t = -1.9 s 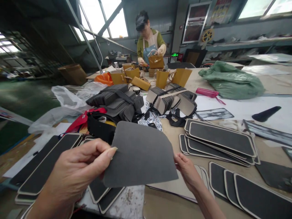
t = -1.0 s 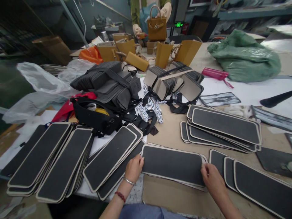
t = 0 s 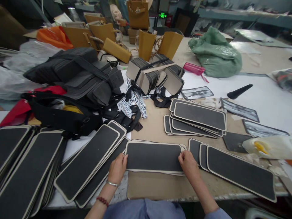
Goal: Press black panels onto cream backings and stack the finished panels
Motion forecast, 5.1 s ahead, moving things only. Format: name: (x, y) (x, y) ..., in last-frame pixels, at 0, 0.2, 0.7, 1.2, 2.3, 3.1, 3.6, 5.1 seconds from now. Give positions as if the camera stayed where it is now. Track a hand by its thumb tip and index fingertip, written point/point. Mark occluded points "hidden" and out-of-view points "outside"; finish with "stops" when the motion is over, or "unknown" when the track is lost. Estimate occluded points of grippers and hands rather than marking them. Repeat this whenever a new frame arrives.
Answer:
right hand: (182, 155)/(183, 158) (182, 155)/(183, 158) (181, 154)/(182, 158) (181, 154)/(182, 157) (182, 154)/(182, 157) (177, 153)/(179, 151) (159, 151)/(164, 139) (179, 164)/(182, 168)

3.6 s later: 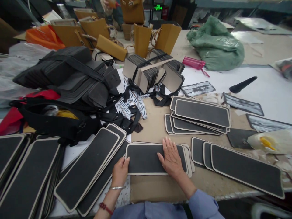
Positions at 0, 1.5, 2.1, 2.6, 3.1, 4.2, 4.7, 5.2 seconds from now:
black panel: (155, 159) (156, 162) (156, 163) (156, 163) (162, 167) (268, 175) (264, 171) (261, 171)
cream backing: (155, 159) (156, 163) (156, 163) (156, 163) (162, 167) (267, 175) (263, 172) (260, 171)
left hand: (129, 157)/(125, 166) (131, 159)/(126, 167) (131, 159)/(126, 167) (130, 160)/(126, 167) (129, 163)/(126, 171) (223, 154)/(214, 159) stops
right hand: (161, 152)/(165, 140) (182, 165)/(186, 169) (184, 165)/(185, 170) (183, 166)/(186, 173) (192, 169)/(192, 172) outside/(290, 202) outside/(289, 199) outside/(283, 194)

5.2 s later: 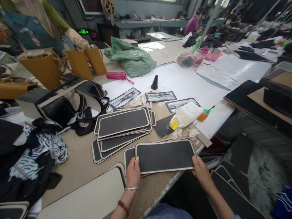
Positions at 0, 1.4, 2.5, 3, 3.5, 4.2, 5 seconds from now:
black panel: (165, 156) hidden (155, 164) stops
cream backing: (165, 157) hidden (155, 165) stops
black panel: (161, 97) (163, 96) hidden (115, 119) (100, 178) (100, 195) (100, 195)
right hand: (191, 156)/(191, 160) (147, 99)/(149, 100) unknown

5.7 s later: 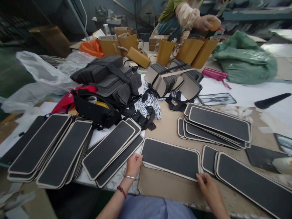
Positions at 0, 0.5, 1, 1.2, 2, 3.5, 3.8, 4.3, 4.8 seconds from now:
left hand: (143, 155)/(141, 161) (144, 156)/(141, 162) (144, 155)/(141, 161) (139, 156)/(137, 162) (173, 163)/(175, 152) (158, 148)/(157, 137) (147, 151)/(144, 140) (142, 152)/(142, 150) (147, 150)/(144, 154)
right hand: (197, 175)/(200, 181) (198, 176)/(201, 181) (198, 176)/(202, 182) (198, 175)/(201, 181) (199, 174)/(200, 181) (177, 156)/(179, 144) (198, 164)/(198, 156) (197, 168)/(198, 165) (185, 167)/(195, 159)

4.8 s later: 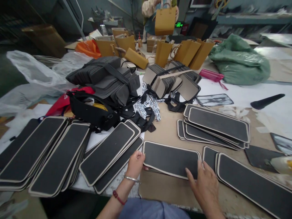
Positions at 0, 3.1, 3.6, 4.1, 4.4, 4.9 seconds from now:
black panel: (171, 160) (261, 186) stops
cream backing: (171, 161) (261, 187) stops
black panel: (282, 144) hidden hidden (190, 150) (170, 163) (168, 162)
left hand: (147, 153)/(144, 157) (179, 162)/(173, 155) (201, 134)/(198, 134) (149, 148)/(151, 151) (141, 163)/(142, 168) (144, 162)/(143, 168)

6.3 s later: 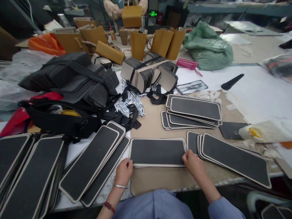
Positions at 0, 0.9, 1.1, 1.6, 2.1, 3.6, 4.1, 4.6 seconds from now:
left hand: (131, 161)/(130, 168) (131, 162)/(130, 169) (131, 162)/(130, 168) (131, 162)/(129, 169) (132, 162)/(130, 169) (151, 154)/(151, 142) (150, 154)/(150, 142) (132, 155)/(130, 146)
right hand: (186, 154)/(186, 157) (185, 155)/(186, 158) (185, 155)/(186, 157) (185, 155)/(186, 157) (185, 155)/(186, 157) (185, 154)/(188, 158) (170, 147)/(173, 135) (181, 151)/(185, 146)

